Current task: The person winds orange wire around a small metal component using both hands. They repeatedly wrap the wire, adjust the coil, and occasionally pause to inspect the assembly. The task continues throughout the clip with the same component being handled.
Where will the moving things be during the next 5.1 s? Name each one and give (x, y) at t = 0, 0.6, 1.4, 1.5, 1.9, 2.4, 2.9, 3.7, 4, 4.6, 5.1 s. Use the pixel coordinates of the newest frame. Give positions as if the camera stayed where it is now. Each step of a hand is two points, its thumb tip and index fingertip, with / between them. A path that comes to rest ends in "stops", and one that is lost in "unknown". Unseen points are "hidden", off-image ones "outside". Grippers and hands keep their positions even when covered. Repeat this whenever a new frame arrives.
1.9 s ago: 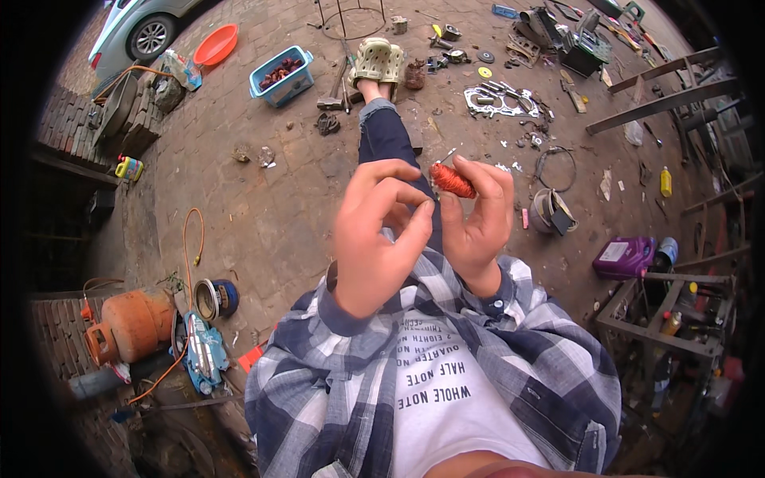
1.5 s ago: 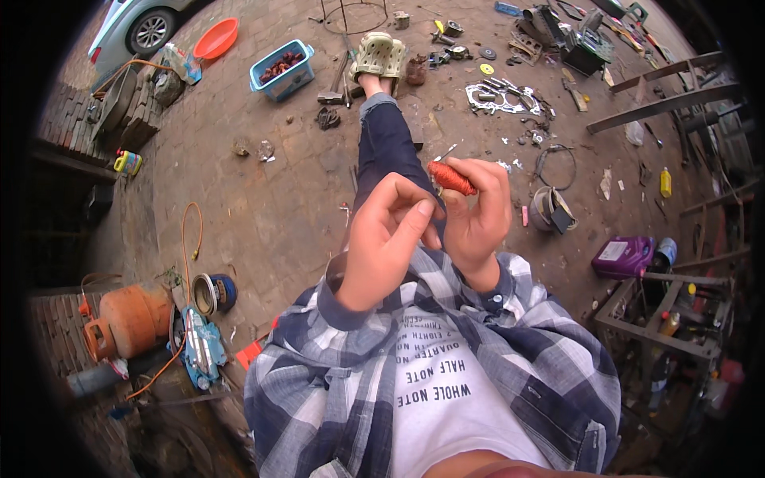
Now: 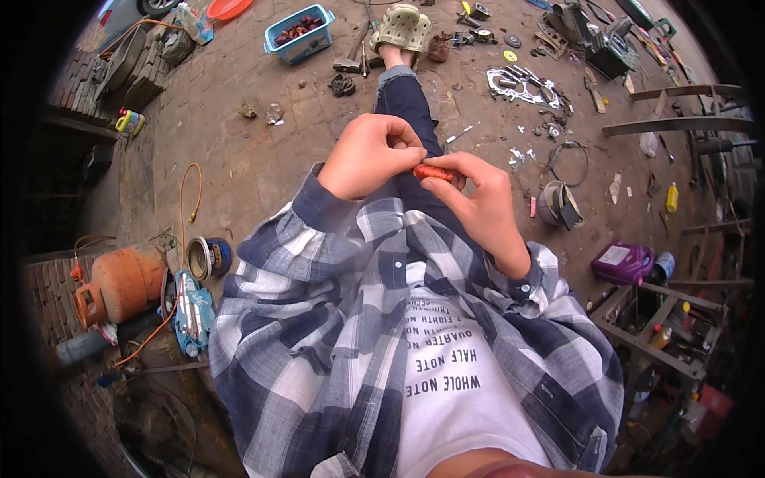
orange copper wire bundle: (435, 173) (434, 162) (410, 177) (414, 161) (436, 193) (443, 185) (439, 204) (425, 156) (417, 155) (399, 154) (413, 142)
left hand: (419, 153)/(413, 154) (422, 155)/(419, 150) (400, 171)/(399, 168) (403, 165)/(401, 162) (386, 179)/(391, 177) (407, 200)/(408, 205) (396, 194)/(398, 204) (388, 188)/(390, 201) (376, 178)/(376, 192) (391, 180)/(392, 192) (407, 181)/(415, 183)
right hand: (429, 181)/(433, 165) (437, 163)/(444, 163) (418, 174)/(432, 174) (419, 164)/(431, 165) (444, 175)/(440, 182) (449, 163)/(438, 179) (435, 191)/(438, 196) (438, 143)/(435, 160) (410, 190)/(423, 188) (410, 144)/(415, 157) (433, 132)/(431, 143)

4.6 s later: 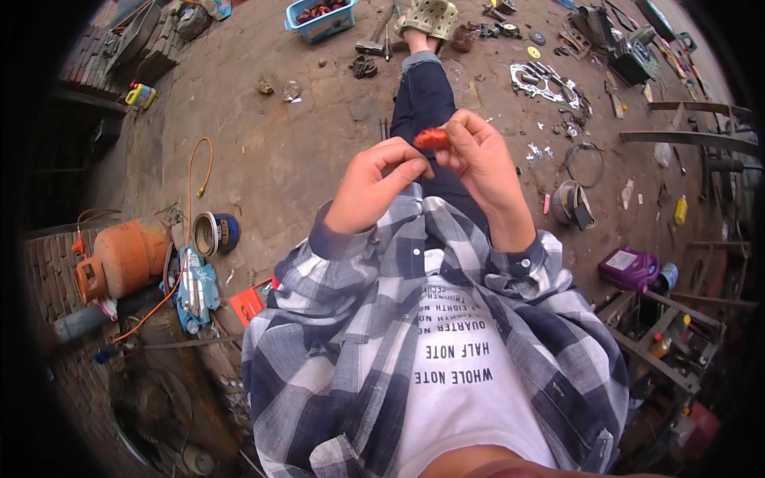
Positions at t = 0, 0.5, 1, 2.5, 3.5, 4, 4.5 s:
orange copper wire bundle: (433, 139) (449, 128) (450, 136) (479, 120) (519, 122) (499, 126) (493, 76)
small metal component with copper winding: hidden hidden hidden (456, 142) (481, 164) (446, 160) (417, 157)
left hand: (423, 164)/(422, 176) (439, 166)/(446, 169) (440, 169)/(447, 165) (463, 155)/(455, 130) (492, 189)/(476, 136) (444, 149)/(454, 153) (434, 177)/(422, 138)
right hand: (445, 129)/(448, 143) (470, 120)/(466, 130) (474, 117)/(464, 135) (515, 112)/(483, 121) (557, 114)/(508, 115) (539, 105)/(494, 121) (525, 60)/(483, 79)

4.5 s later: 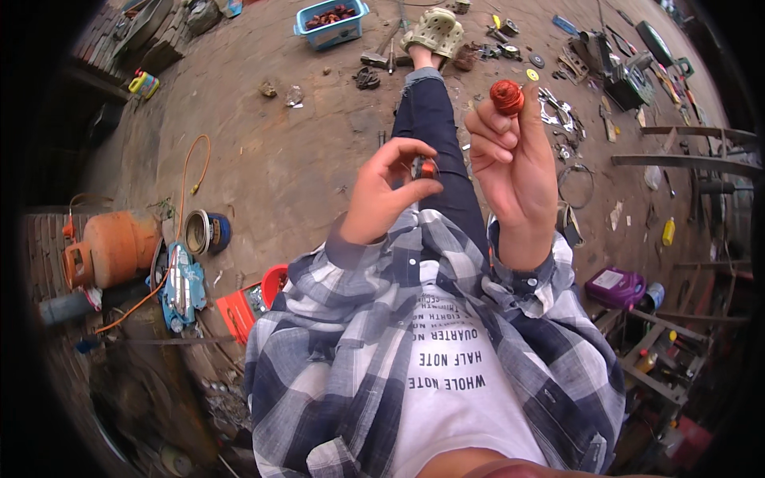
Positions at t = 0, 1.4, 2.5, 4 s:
orange copper wire bundle: (507, 97) (357, 163) (356, 154) (360, 154)
small metal component with copper winding: (424, 168) (299, 178) (303, 174) hidden
left hand: (440, 188)/(431, 151) (326, 171)/(282, 166) (329, 169)/(324, 154) (351, 175)/(346, 168)
right hand: (537, 85)/(498, 100) (372, 114)/(342, 155) (372, 137)/(370, 143) (369, 148)/(381, 151)

